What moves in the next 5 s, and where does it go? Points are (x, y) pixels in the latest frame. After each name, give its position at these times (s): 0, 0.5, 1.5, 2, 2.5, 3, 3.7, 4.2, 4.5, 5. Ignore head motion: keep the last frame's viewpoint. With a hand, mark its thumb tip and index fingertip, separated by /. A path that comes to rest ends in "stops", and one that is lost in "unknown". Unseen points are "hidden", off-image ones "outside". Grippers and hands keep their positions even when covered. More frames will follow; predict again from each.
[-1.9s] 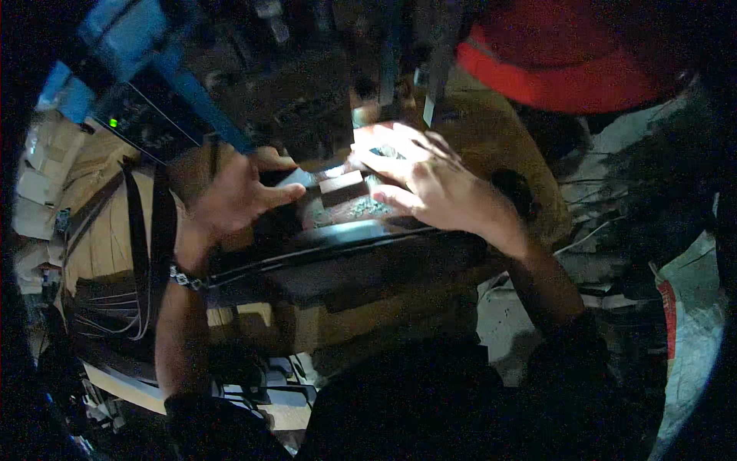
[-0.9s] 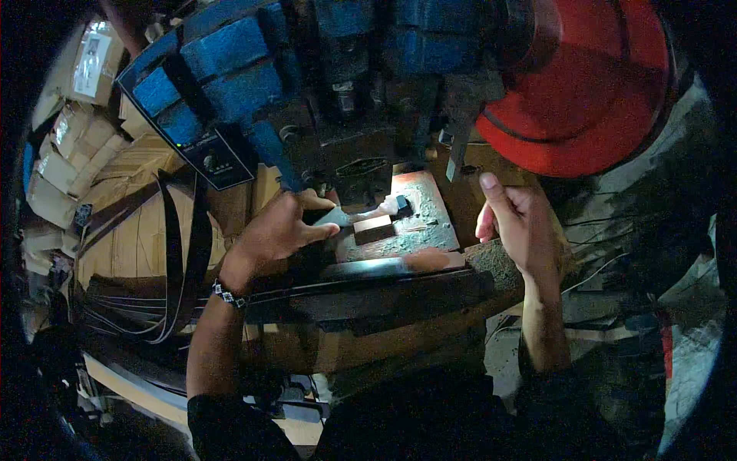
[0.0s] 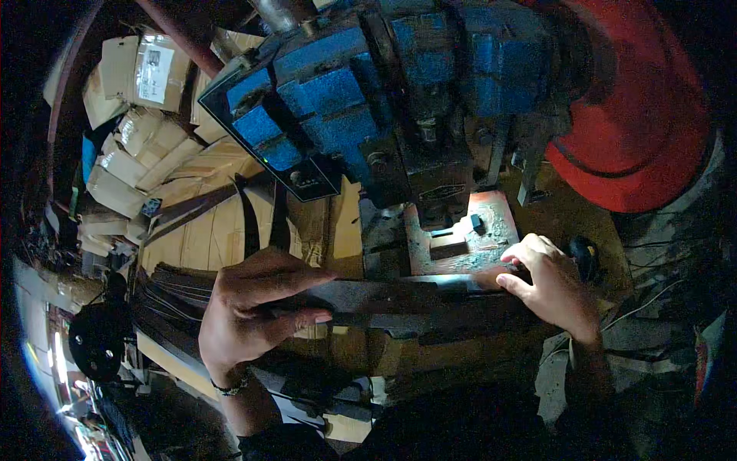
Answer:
dark leather strap: (340, 296) (183, 242) hidden hidden hidden hidden hidden hidden hidden hidden
dark leather strap: hidden (371, 292) (402, 239) (396, 229) (401, 227) (369, 226) hidden hidden hidden hidden
dark leather strap: hidden hidden hidden hidden hidden hidden (435, 287) (428, 256) (423, 244) (395, 227)
left hand: (323, 324)/(328, 272) (145, 214)/(141, 203) (392, 249)/(383, 228) (402, 241)/(394, 222) (401, 239)/(394, 216) (368, 242)/(368, 217) (420, 293)/(413, 274) (418, 285)/(422, 246) (415, 263)/(418, 231) (390, 242)/(382, 222)
right hand: (504, 279)/(511, 259) (500, 276)/(514, 266) (475, 254)/(473, 220) (475, 260)/(470, 222) (539, 190)/(537, 233) (492, 324)/(493, 291) (502, 298)/(503, 270) (490, 265)/(487, 229) (489, 256)/(488, 216) (465, 264)/(459, 225)

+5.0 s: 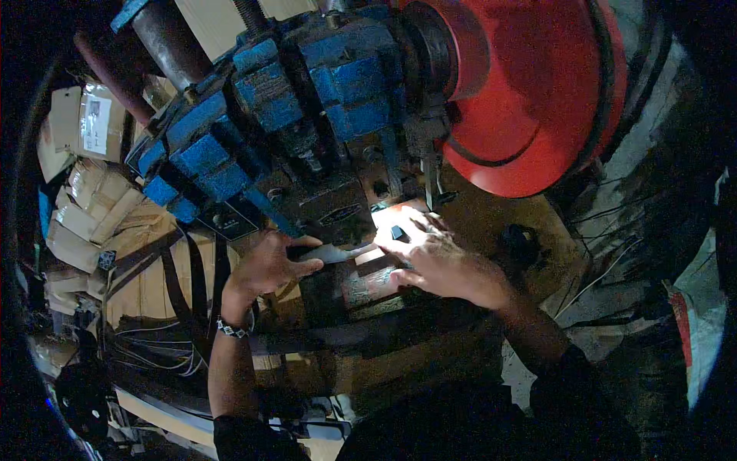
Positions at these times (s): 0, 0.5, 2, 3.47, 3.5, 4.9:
dark leather strap: hidden hidden (348, 270) (317, 253) (318, 256) hidden
left hand: (318, 268)/(309, 250) (324, 262)/(317, 241) (348, 293)/(339, 262) (318, 268)/(309, 250) stops
right hand: (395, 277)/(381, 240) (428, 243)/(430, 241) (414, 273)/(405, 235) (441, 200)/(449, 246) (441, 207)/(451, 253) (394, 278)/(385, 240)

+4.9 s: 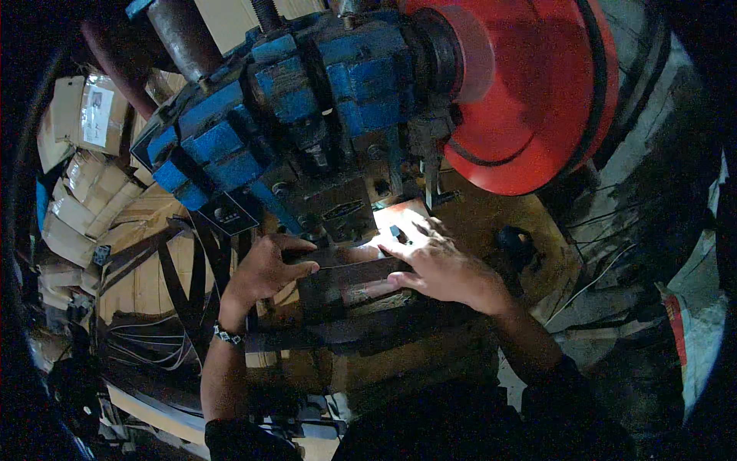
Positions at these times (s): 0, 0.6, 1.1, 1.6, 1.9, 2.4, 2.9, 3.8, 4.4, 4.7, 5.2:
dark leather strap: (325, 257) (318, 255) (314, 252) (314, 252) (315, 253) (226, 325) hidden hidden hidden hidden hidden
dark leather strap: hidden hidden hidden hidden hidden (351, 329) (360, 289) (323, 252) (319, 253) (317, 250) (247, 299)
left hand: (317, 268)/(310, 246) (315, 263)/(308, 243) (324, 261)/(317, 242) (323, 261)/(317, 240) (324, 262)/(316, 242) (172, 299)/(184, 272) (354, 306)/(344, 271) (321, 260)/(311, 243) (324, 256)/(316, 240) (323, 262)/(315, 242) (194, 302)/(200, 266)
right hand: (393, 277)/(385, 239) (400, 275)/(392, 237) (400, 272)/(394, 239) (452, 211)/(452, 238) (446, 202)/(454, 250) (436, 328)/(424, 294) (423, 280)/(410, 247) (396, 273)/(390, 237) (447, 227)/(447, 236) (442, 197)/(448, 243) (437, 323)/(425, 291)

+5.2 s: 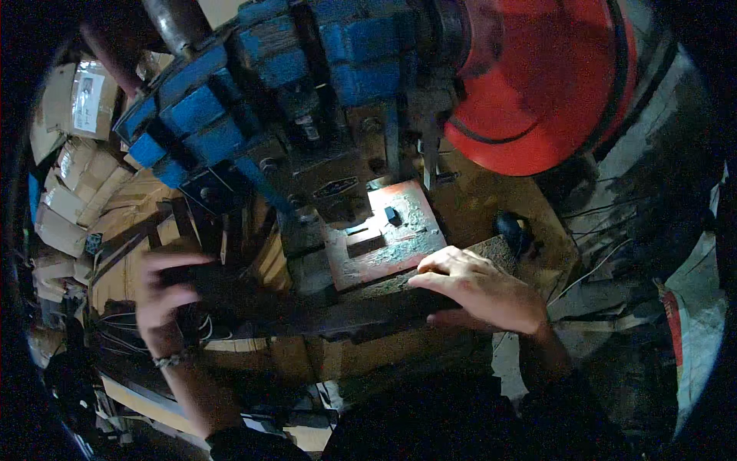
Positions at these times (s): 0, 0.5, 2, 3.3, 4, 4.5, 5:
dark leather strap: (351, 313) (347, 273) (307, 238) hidden hidden hidden hidden
dark leather strap: hidden hidden hidden (346, 255) (302, 240) stops
left hand: (176, 294)/(181, 255) (346, 282)/(332, 244) (307, 246)/(300, 229) (336, 275)/(328, 246) (294, 252)/(286, 231) stops
right hand: (429, 311)/(417, 277) (418, 264)/(403, 232) (439, 170)/(444, 209) (413, 255)/(405, 219) (386, 262)/(378, 221) (414, 250)/(407, 223) (443, 166)/(447, 215)

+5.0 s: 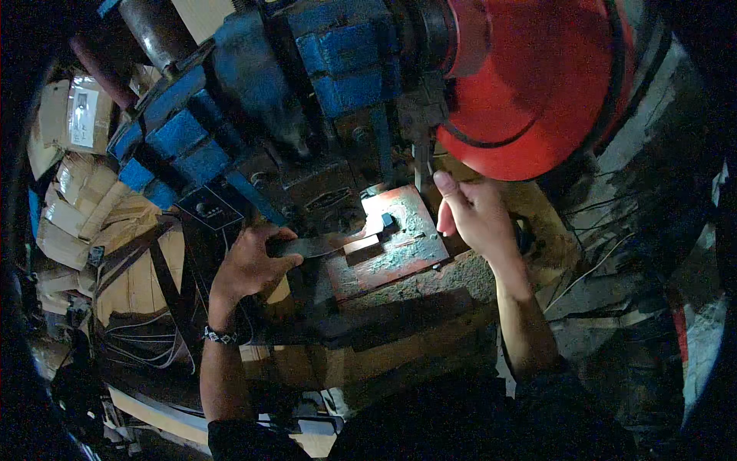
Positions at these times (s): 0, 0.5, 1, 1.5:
dark leather strap: (302, 247) (278, 250) hidden hidden
dark leather strap: hidden (346, 322) (334, 307) (315, 252)
left hand: (299, 259)/(290, 240) (263, 268)/(257, 242) (267, 296)/(249, 267) (309, 264)/(298, 244)
right hand: (443, 172)/(448, 221) (428, 313)/(426, 282) (422, 298)/(410, 263) (390, 264)/(383, 224)

